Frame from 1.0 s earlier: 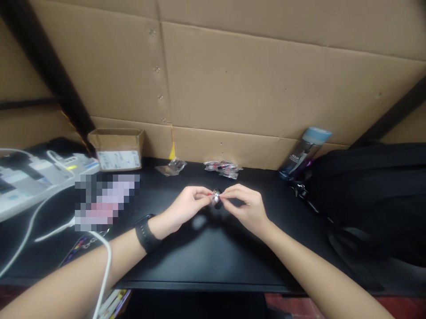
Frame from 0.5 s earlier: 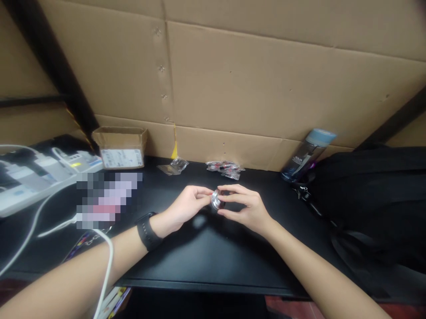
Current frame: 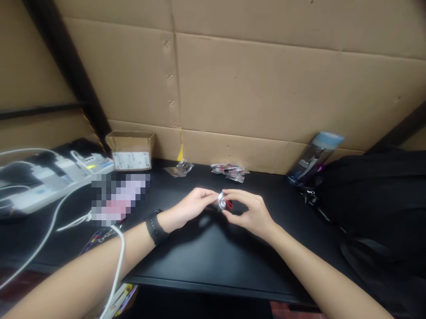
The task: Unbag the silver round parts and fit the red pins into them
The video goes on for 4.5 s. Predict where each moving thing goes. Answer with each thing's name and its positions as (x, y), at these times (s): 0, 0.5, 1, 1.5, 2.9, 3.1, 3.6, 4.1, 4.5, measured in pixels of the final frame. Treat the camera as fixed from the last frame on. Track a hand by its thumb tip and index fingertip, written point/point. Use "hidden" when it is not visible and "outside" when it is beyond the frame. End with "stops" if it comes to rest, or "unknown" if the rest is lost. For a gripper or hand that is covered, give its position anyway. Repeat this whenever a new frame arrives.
silver round part with red pin: (220, 201) (233, 197) (234, 195) (226, 210) (231, 213) (234, 212) (222, 210) (227, 209) (230, 212)
silver round part with red pin: (224, 202) (237, 198) (237, 197) (229, 210) (234, 214) (236, 212) (226, 210) (230, 209) (232, 211)
small clear plastic bag: (179, 169) (182, 170) (199, 179) (215, 191) (223, 212) (223, 212) (217, 212) stops
left hand: (221, 195)/(226, 204) (174, 176)/(179, 169) (193, 189)/(198, 185) (210, 207)/(219, 202) (220, 223)/(225, 203) (219, 220)/(226, 205) (221, 222)/(224, 209) stops
right hand: (227, 210)/(223, 201) (235, 204)/(227, 194) (237, 204)/(230, 192) (230, 220)/(224, 210) (237, 223)/(229, 214) (239, 220)/(230, 212) (226, 219)/(222, 208) stops

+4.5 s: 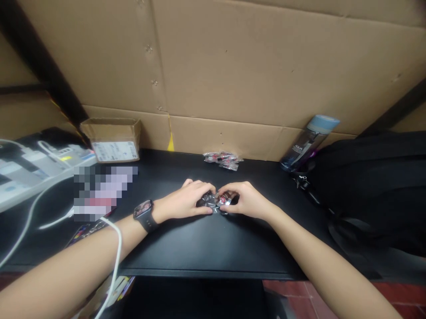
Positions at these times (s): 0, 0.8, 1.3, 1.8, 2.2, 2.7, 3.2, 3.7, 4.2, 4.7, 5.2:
small clear plastic bag: (210, 201) (209, 202) (209, 201) (209, 202) (207, 200) (204, 198) (201, 198) (207, 198) (211, 190) (215, 187) (213, 185)
left hand: (214, 212)/(217, 196) (214, 213)/(216, 196) (214, 212)/(216, 196) (214, 211)/(216, 196) (215, 210)/(215, 198) (205, 214)/(211, 188) (206, 213)/(212, 188) (198, 207)/(209, 191) (204, 193)/(207, 188) (208, 184)/(207, 186) (206, 187)/(208, 183)
right hand: (223, 208)/(218, 198) (228, 209)/(217, 202) (219, 210)/(219, 200) (218, 208)/(217, 201) (212, 208)/(216, 200) (220, 207)/(212, 205) (225, 205)/(205, 201) (230, 197)/(217, 187) (223, 190)/(222, 191) (227, 181)/(227, 183) (224, 187)/(225, 184)

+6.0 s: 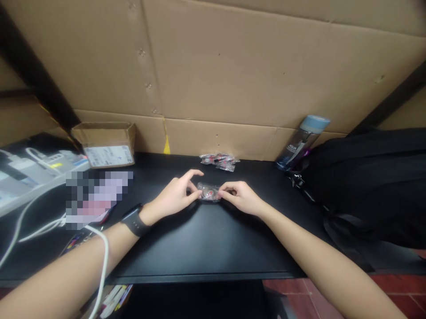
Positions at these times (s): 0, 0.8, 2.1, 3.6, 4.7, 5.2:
small clear plastic bag: (210, 193) (207, 194) (196, 181) (191, 166) stops
left hand: (201, 192)/(205, 176) (200, 188)/(204, 183) (192, 183)/(198, 181) (186, 235)/(193, 214) (185, 236)/(188, 212) (185, 235)/(188, 212)
right hand: (219, 193)/(217, 197) (216, 193)/(212, 190) (221, 192)/(216, 184) (235, 231)/(233, 209) unknown

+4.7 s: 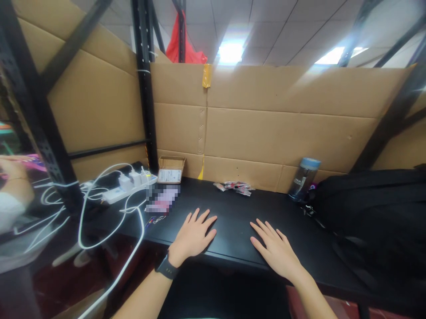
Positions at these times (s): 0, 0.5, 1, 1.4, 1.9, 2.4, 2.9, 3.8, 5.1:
small clear plastic bag: (220, 186) (220, 186) (220, 186) (226, 185) (223, 196) (222, 201) (223, 201) (224, 204) (230, 204)
left hand: (215, 231)/(216, 218) (215, 231)/(217, 218) (216, 228)/(217, 216) (226, 189)/(225, 183) (223, 202)/(225, 193) (221, 198)/(222, 191) (223, 199)/(226, 193) (222, 199)/(227, 194) (232, 197)/(234, 193)

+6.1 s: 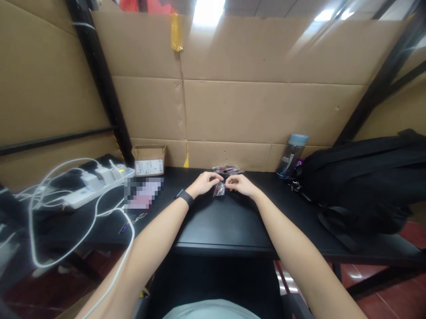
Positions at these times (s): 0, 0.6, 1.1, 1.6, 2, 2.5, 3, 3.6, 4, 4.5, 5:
silver round part with red pin: hidden hidden hidden hidden hidden hidden (220, 188) (218, 186) (208, 181) (209, 186) (217, 188)
small clear plastic bag: (220, 188) (220, 187) (220, 188) (223, 186) (225, 183) (230, 182) (239, 174) (246, 178) (262, 184) stops
left hand: (220, 181)/(223, 181) (214, 175)/(215, 177) (212, 185)/(215, 177) (215, 190)/(216, 179) (217, 194)/(216, 180) (218, 194)/(217, 181) (221, 193)/(222, 183) (219, 190)/(221, 180) (207, 186)/(208, 178) (209, 185)/(211, 182) (218, 185)/(220, 180)
right hand: (224, 186)/(226, 186) (229, 187)/(231, 186) (226, 188)/(226, 183) (227, 181)/(229, 175) (230, 177)/(231, 172) (230, 175)/(233, 172) (246, 165)/(247, 165) (242, 178)/(242, 176) (223, 190)/(221, 184) (224, 198)/(225, 192) (227, 189)/(224, 189)

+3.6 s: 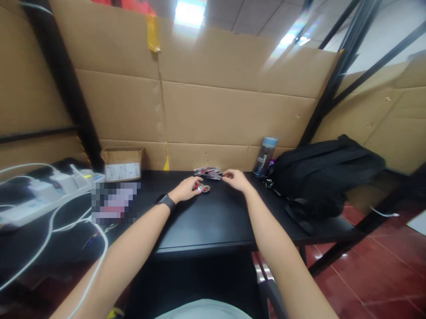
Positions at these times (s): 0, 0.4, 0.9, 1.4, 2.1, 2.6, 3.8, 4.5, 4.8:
silver round part with red pin: (199, 188) (189, 184) (190, 188) (198, 189) (200, 193) stops
small clear plastic bag: (226, 178) (240, 183) (240, 183) (240, 183) (235, 179) (210, 175) (156, 174) stops
clear bag of silver parts and red pins: hidden hidden hidden hidden hidden hidden (212, 174) (202, 176) (200, 179)
left hand: (200, 191)/(203, 182) (189, 188)/(189, 181) (191, 188)/(192, 184) (199, 186)/(202, 182) (200, 190)/(204, 186) (204, 184)/(208, 177) (191, 186)/(194, 183) (202, 178)/(198, 170) (203, 182)/(196, 169)
right hand: (223, 179)/(223, 176) (205, 192)/(203, 185) (205, 199)/(206, 193) (208, 190)/(205, 190) (235, 184)/(230, 176) (215, 178)/(214, 177) (217, 181)/(211, 178) (206, 183)/(208, 177) (207, 178)/(208, 180)

